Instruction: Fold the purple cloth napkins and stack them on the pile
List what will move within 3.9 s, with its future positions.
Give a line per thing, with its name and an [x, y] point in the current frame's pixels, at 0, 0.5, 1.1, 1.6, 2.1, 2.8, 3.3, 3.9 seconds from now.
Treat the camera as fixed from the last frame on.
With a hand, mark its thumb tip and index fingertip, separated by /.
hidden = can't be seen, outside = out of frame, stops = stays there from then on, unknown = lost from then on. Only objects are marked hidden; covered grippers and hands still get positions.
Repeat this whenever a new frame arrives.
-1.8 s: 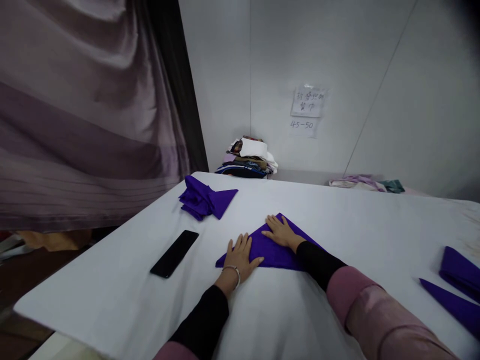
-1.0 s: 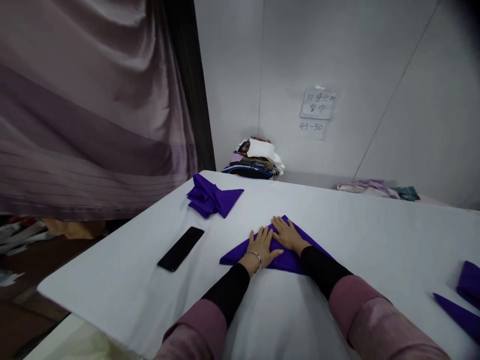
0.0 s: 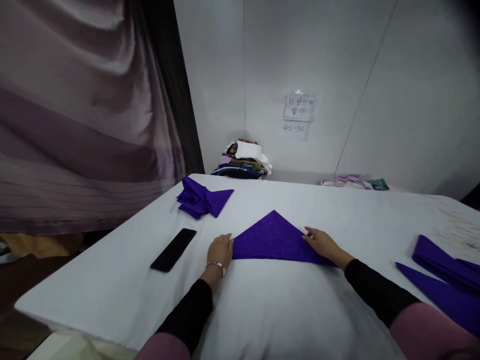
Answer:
purple cloth napkin: [274, 240] [275, 243] [299, 265] [310, 258] [312, 266] [301, 258] [304, 266] [304, 275]
left hand: [232, 239]/[231, 235] [233, 258]/[232, 250] [296, 312]/[296, 298] [331, 324]/[328, 316] [278, 244]/[281, 238] [261, 252]/[263, 252] [263, 252]/[263, 252] [262, 254]/[261, 255]
right hand: [303, 235]/[303, 228] [324, 248]/[326, 250] [325, 245]/[317, 233] [328, 330]/[313, 296] [341, 338]/[325, 318] [353, 306]/[340, 297] [372, 332]/[357, 323] [317, 221]/[314, 217]

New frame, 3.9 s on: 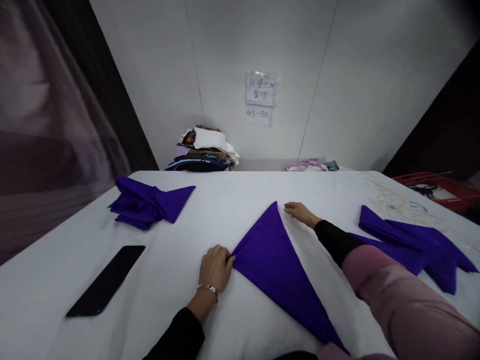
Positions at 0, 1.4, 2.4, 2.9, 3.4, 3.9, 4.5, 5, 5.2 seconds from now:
purple cloth napkin: [276, 268] [277, 265] [268, 262] [267, 260] [265, 260] [268, 263] [265, 260] [264, 256] [265, 256]
left hand: [231, 256]/[230, 259] [232, 256]/[230, 261] [244, 253]/[238, 235] [244, 253]/[238, 235] unknown
right hand: [285, 210]/[282, 206] [273, 205]/[274, 205] [237, 240]/[232, 223] [252, 219]/[251, 207] [262, 198]/[263, 192] [248, 233]/[245, 218] [262, 203]/[261, 196] [266, 197]/[264, 197] [267, 197]/[265, 198]

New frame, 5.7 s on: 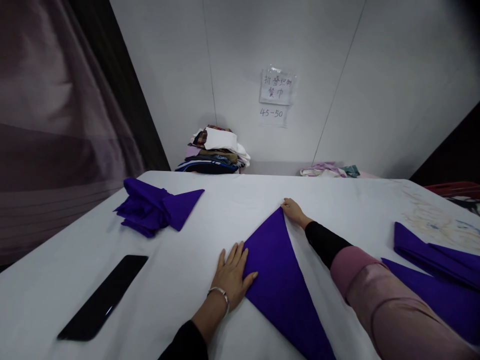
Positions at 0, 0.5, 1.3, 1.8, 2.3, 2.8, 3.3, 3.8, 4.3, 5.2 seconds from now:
left hand: [255, 272]/[248, 249] [253, 269]/[247, 250] [236, 254]/[238, 243] [237, 253]/[238, 244] [236, 254]/[237, 246] [234, 252]/[235, 245] [235, 256]/[235, 245] [231, 259]/[235, 246] stops
right hand: [281, 205]/[280, 208] [281, 207]/[281, 209] [271, 228]/[261, 225] [265, 233]/[259, 234] [272, 220]/[271, 224] [275, 214]/[277, 216] [274, 211]/[278, 212] [276, 207]/[279, 204] [266, 234]/[264, 219] [271, 218]/[271, 207]

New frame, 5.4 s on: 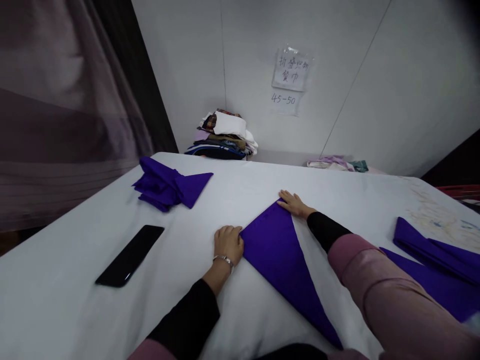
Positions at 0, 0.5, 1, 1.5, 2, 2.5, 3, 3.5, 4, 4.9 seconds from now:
purple cloth napkin: [279, 256] [281, 253] [281, 251] [290, 266] [291, 241] [285, 240] [283, 238] [283, 237] [282, 237] [284, 232]
left hand: [239, 238]/[243, 230] [246, 240]/[250, 231] [260, 254]/[257, 241] [266, 276]/[264, 255] [256, 264]/[258, 237] [247, 247]/[246, 231] stops
right hand: [278, 201]/[278, 192] [320, 333]/[302, 293] [329, 327]/[303, 308] [356, 350]/[330, 355] [314, 215]/[310, 212] [300, 212]/[301, 214] [298, 207]/[300, 211] [297, 208]/[299, 212] [298, 206]/[301, 204] [262, 260]/[258, 235]

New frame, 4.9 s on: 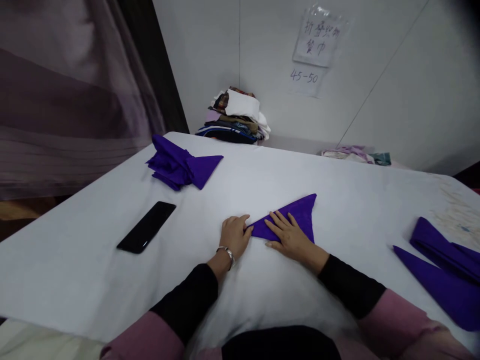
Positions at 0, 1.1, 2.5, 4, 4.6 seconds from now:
left hand: [251, 227]/[251, 218] [237, 234]/[243, 233] unknown

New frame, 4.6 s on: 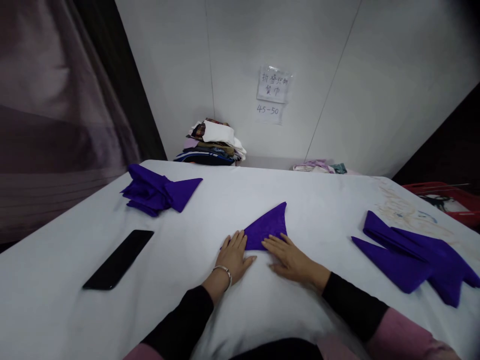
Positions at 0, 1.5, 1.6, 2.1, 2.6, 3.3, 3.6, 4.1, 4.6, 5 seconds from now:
purple cloth napkin: [267, 229] [273, 243] [275, 243] [277, 244] [275, 245] [274, 243] [276, 240] [273, 243] stops
left hand: [254, 256]/[248, 237] [214, 256]/[217, 247] [216, 258]/[220, 249] [218, 259]/[226, 254] [244, 267]/[244, 246] [233, 267]/[222, 247] [237, 253]/[240, 242] [220, 260]/[226, 247] [217, 261]/[222, 259] [215, 259]/[221, 257]
right hand: [273, 266]/[262, 244] [255, 256]/[250, 234] unknown

